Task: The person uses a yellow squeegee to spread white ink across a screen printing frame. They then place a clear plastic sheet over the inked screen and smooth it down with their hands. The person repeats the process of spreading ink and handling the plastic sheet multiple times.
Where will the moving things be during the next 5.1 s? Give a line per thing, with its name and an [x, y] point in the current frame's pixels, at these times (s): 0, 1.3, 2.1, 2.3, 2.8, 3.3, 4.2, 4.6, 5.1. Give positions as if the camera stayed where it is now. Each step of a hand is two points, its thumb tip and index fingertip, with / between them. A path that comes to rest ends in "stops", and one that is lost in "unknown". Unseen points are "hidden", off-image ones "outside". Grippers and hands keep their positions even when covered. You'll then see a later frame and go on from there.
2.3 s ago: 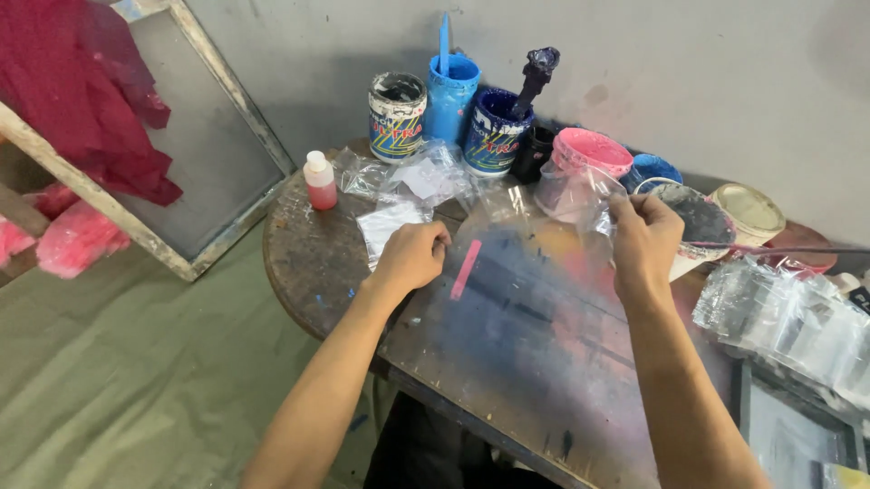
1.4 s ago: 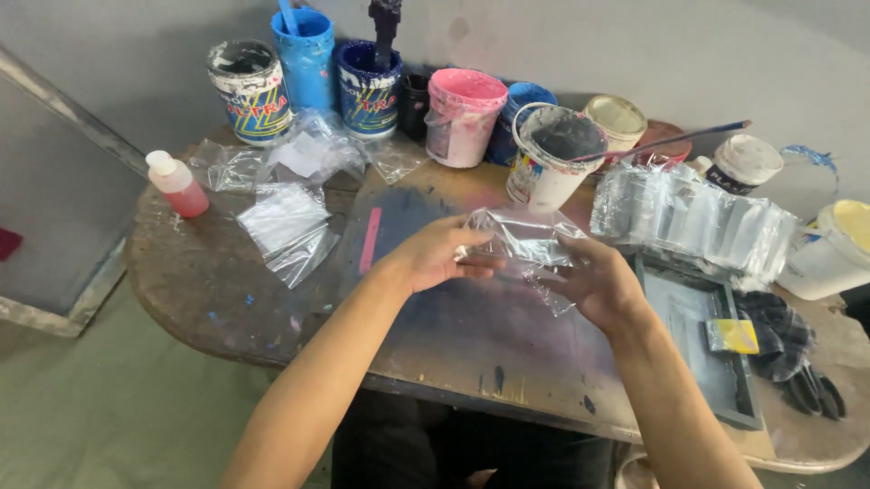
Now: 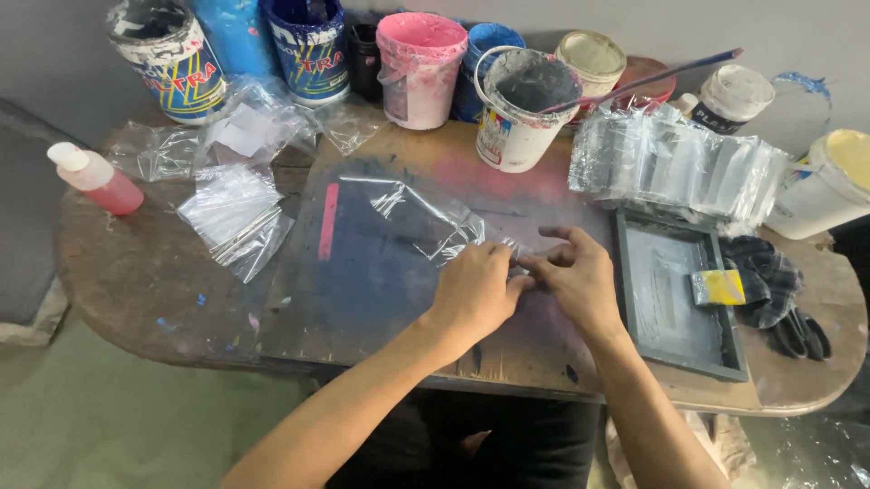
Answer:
clear plastic sheet: [469, 238] [497, 247] [489, 245] [487, 246] [471, 247] [473, 249] [483, 246] [500, 253] [489, 256]
clear plastic sheet: [428, 217] [369, 202] [285, 216] [219, 232] [238, 227] stops
left hand: [526, 282]/[507, 272] [369, 204]/[311, 181] [230, 213]/[184, 174] [316, 194]/[207, 126] [433, 272]/[420, 233] [440, 271]/[426, 221] [479, 266]/[464, 223] [524, 300]/[515, 250] [518, 305]/[499, 261]
right hand: [520, 262]/[537, 233] [435, 271]/[445, 237] [449, 270]/[459, 246] [442, 280]/[446, 235] [506, 296]/[529, 259] [517, 280]/[539, 247] [537, 275]/[560, 257] [542, 293]/[564, 273] [533, 294]/[551, 268]

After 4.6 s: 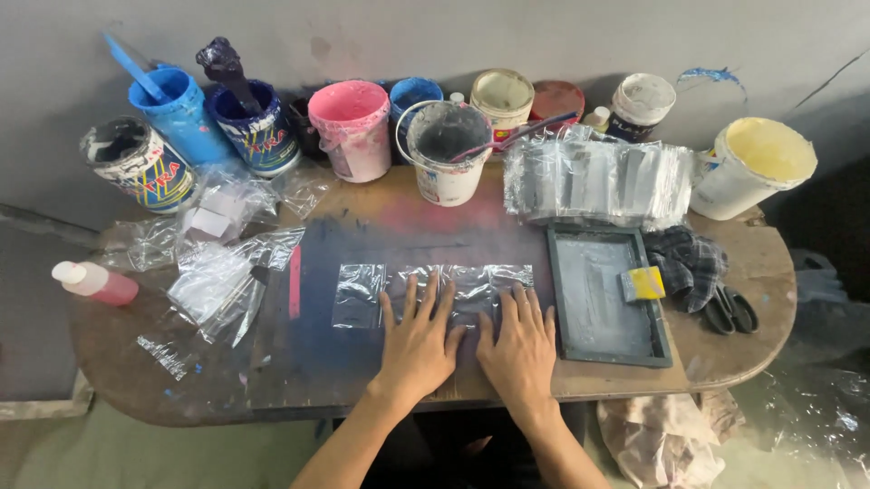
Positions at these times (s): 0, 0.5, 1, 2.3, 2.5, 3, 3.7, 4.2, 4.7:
dark screen printing frame: [606, 296] [606, 296] [606, 296] [546, 294] [529, 290] [519, 291] stops
yellow squeegee: [643, 284] [643, 284] [643, 284] [587, 282] [566, 276] [556, 277] [554, 276] [554, 276] [524, 256]
clear plastic sheet: [435, 292] [375, 297] stops
left hand: [464, 326]/[453, 284] [460, 332]/[443, 293] [460, 333]/[441, 293] [510, 336]/[494, 305] [492, 330]/[476, 299] [483, 330]/[468, 303] [481, 325]/[465, 302] [475, 314]/[471, 261] [479, 319]/[470, 270]
right hand: [482, 316]/[502, 294] [476, 317]/[491, 291] [471, 314]/[486, 283] [604, 335]/[607, 313] [585, 329]/[586, 307] [574, 329]/[578, 310] [568, 326]/[576, 307] [564, 271]/[578, 270] [524, 253]/[534, 254]

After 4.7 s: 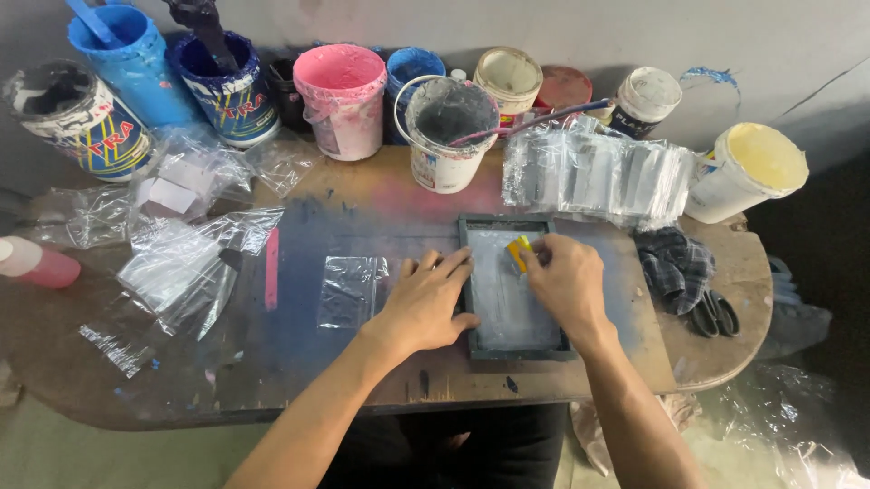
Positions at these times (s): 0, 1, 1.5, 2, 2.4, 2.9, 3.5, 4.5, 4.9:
yellow squeegee: [521, 253] [506, 262] [509, 318] [490, 233] [495, 301] [526, 265] [509, 287] [507, 244] [516, 329]
right hand: [525, 251]/[534, 253] [512, 265]/[516, 265] [523, 318]/[520, 318] [499, 227]/[497, 231] [509, 292]/[498, 298] [539, 261]/[535, 256] [526, 278]/[513, 288] [522, 239]/[514, 243] [538, 324]/[519, 332]

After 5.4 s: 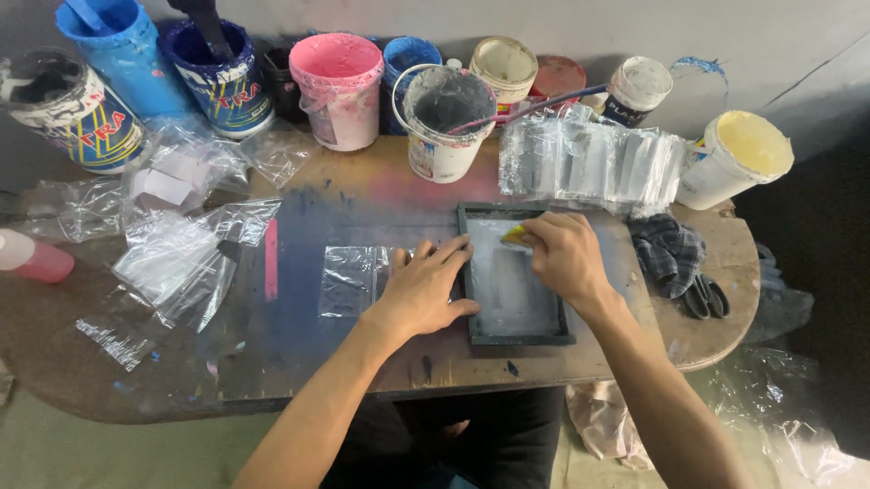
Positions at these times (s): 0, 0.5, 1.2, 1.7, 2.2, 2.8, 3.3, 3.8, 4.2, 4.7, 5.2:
yellow squeegee: [515, 236] [505, 282] [505, 224] [506, 289] [523, 255] [508, 296] [506, 260] [490, 272] [505, 311] [507, 226] [511, 319]
right hand: [526, 231]/[523, 229] [522, 276]/[506, 281] [515, 218]/[508, 217] [527, 280]/[508, 291] [536, 253]/[529, 251] [530, 289]/[512, 300] [522, 257]/[513, 258] [501, 266]/[491, 275] [521, 301]/[509, 309] [516, 220]/[508, 221] [531, 310]/[512, 322]

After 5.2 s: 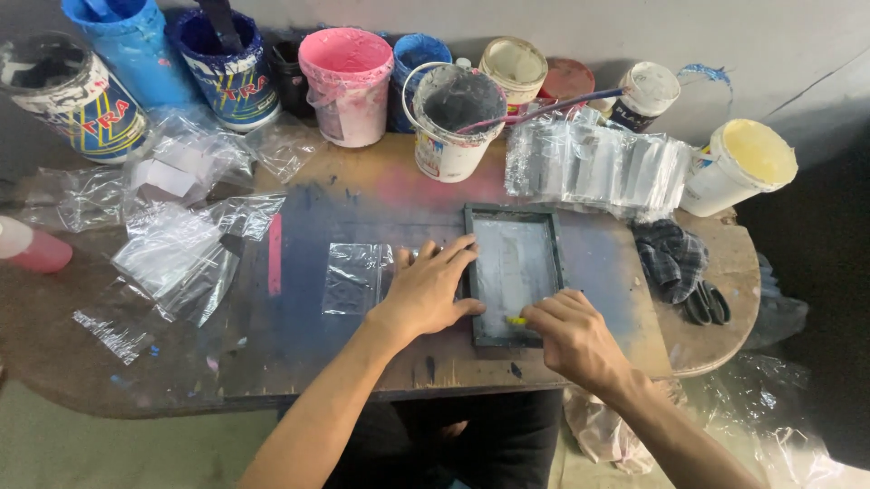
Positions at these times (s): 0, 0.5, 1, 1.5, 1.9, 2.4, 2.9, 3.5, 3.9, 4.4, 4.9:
dark screen printing frame: [517, 274] [517, 274] [517, 274] [517, 274] [517, 274] [521, 279] [527, 275] [533, 274] [537, 273] [541, 271] [456, 267]
yellow squeegee: [517, 321] [511, 229] [506, 300] [560, 289] [582, 280] [570, 283] [574, 289] [579, 296] [582, 297] [592, 299] [559, 267]
left hand: [481, 308]/[473, 255] [480, 308]/[474, 253] [480, 309]/[473, 255] [481, 310]/[471, 257] [481, 311]/[473, 255] [481, 272]/[456, 255] [485, 276]/[467, 256] [492, 276]/[476, 249] [497, 279]/[480, 249] [496, 271]/[478, 245] [400, 275]/[386, 254]
right hand: [537, 313]/[518, 324] [522, 220]/[517, 222] [524, 293]/[510, 302] [574, 287]/[565, 282] [595, 274]/[579, 270] [578, 280]/[567, 274] [582, 287]/[569, 278] [590, 292]/[577, 282] [592, 296]/[580, 282] [600, 295]/[589, 281] [575, 264]/[559, 262]

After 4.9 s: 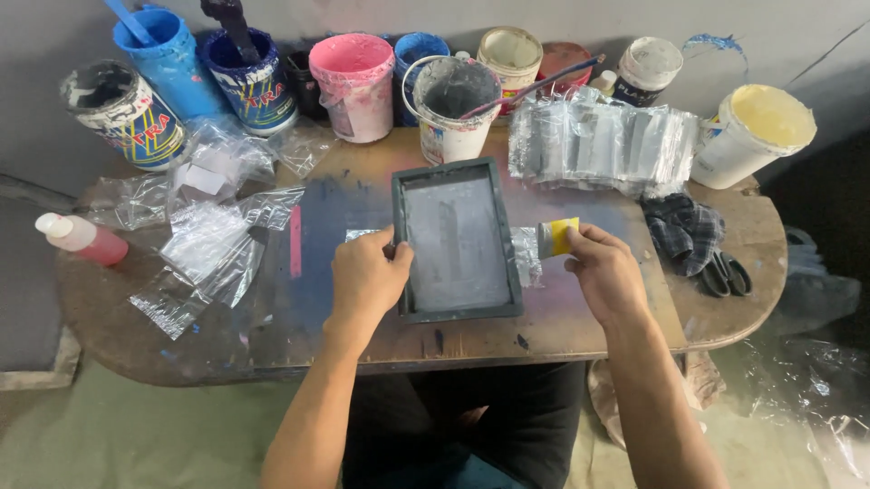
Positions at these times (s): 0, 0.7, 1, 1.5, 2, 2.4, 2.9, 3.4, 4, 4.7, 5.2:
dark screen printing frame: [455, 240] [467, 248] stops
yellow squeegee: [557, 238] [554, 261] [554, 262] [554, 263] [555, 263] [554, 265] [553, 263] [464, 217] [457, 261] [457, 207] [459, 289]
left hand: [403, 249]/[391, 233] [420, 247]/[410, 233] [419, 251]/[408, 238] [422, 252]/[410, 241] [424, 246]/[404, 238] [423, 247]/[404, 238] [427, 251]/[416, 226] [423, 251]/[418, 232] [420, 254]/[420, 214] [423, 277]/[418, 222] [424, 277]/[418, 223]
right hand: [573, 233]/[558, 233] [567, 252]/[553, 258] [567, 255]/[552, 258] [567, 255]/[550, 256] [565, 253]/[551, 257] [565, 255]/[551, 259] [562, 254]/[546, 259] [470, 216]/[469, 208] [468, 256]/[462, 262] [464, 202]/[460, 203] [477, 286]/[465, 293]

